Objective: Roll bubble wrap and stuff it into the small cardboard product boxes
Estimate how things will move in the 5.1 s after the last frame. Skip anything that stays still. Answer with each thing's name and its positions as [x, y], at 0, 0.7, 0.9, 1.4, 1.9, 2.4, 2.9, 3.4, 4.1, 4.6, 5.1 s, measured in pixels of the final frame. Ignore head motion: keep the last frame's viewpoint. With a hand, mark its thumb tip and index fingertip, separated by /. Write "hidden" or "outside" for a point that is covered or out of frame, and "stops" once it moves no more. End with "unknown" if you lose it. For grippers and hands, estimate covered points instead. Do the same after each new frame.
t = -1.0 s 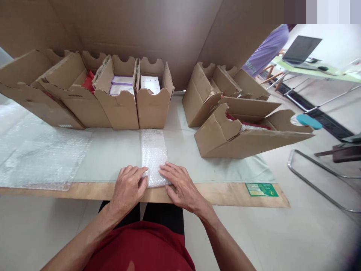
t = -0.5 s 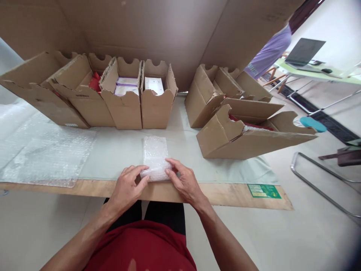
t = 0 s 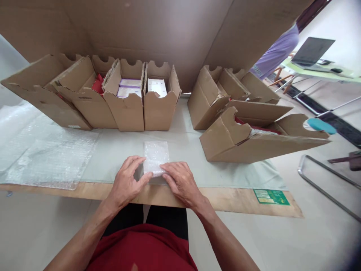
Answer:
small bubble wrap strip: [156, 159] [156, 157] [153, 171] [178, 190] hidden [304, 113] [281, 120] [255, 127] [254, 127] [222, 136] [222, 136]
cardboard box with red and white packets: [257, 139] [257, 139] [257, 139] [257, 139] [257, 139] [257, 139] [257, 139] [257, 139] [257, 139] [257, 139] [229, 164]
left hand: [149, 171]/[147, 160] [141, 165]/[136, 157] [153, 170]/[153, 163] [179, 194]/[178, 165] [249, 137]/[260, 124] [255, 132]/[243, 138] [249, 143]/[258, 147] [245, 133]/[251, 137] [248, 130]/[252, 130] [236, 157]/[214, 128] [191, 178]/[181, 154]
right hand: [163, 173]/[158, 168] [163, 164]/[157, 157] [161, 173]/[157, 171] [184, 190]/[180, 184] outside [294, 115]/[290, 114] [291, 121]/[282, 122] [266, 121]/[261, 125] [266, 123]/[269, 127] [342, 142]/[336, 132] [261, 182]/[258, 171]

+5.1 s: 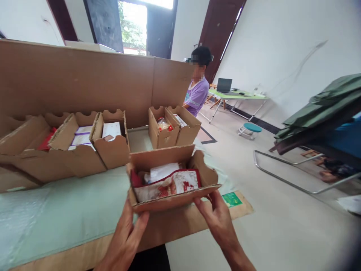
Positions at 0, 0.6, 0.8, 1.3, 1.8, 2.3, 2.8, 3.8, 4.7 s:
cardboard box with red and white packets: [172, 183] [156, 200] [167, 180] [168, 177] [167, 174] [163, 169] [146, 142] [139, 131] [139, 131]
left hand: [142, 208]/[135, 186] [120, 223]/[116, 193] [128, 185]/[131, 165] [133, 171]/[138, 163] [133, 162]/[133, 149] [139, 168]/[133, 154] [138, 170]/[134, 157] [141, 176]/[146, 164] [101, 216]/[104, 210]
right hand: [194, 192]/[195, 182] [184, 221]/[189, 209] [179, 214]/[187, 199] [177, 207]/[199, 175] [167, 204]/[193, 184] [159, 196]/[187, 181] [141, 168]/[157, 152] [123, 154]/[121, 137] [208, 185]/[214, 168]

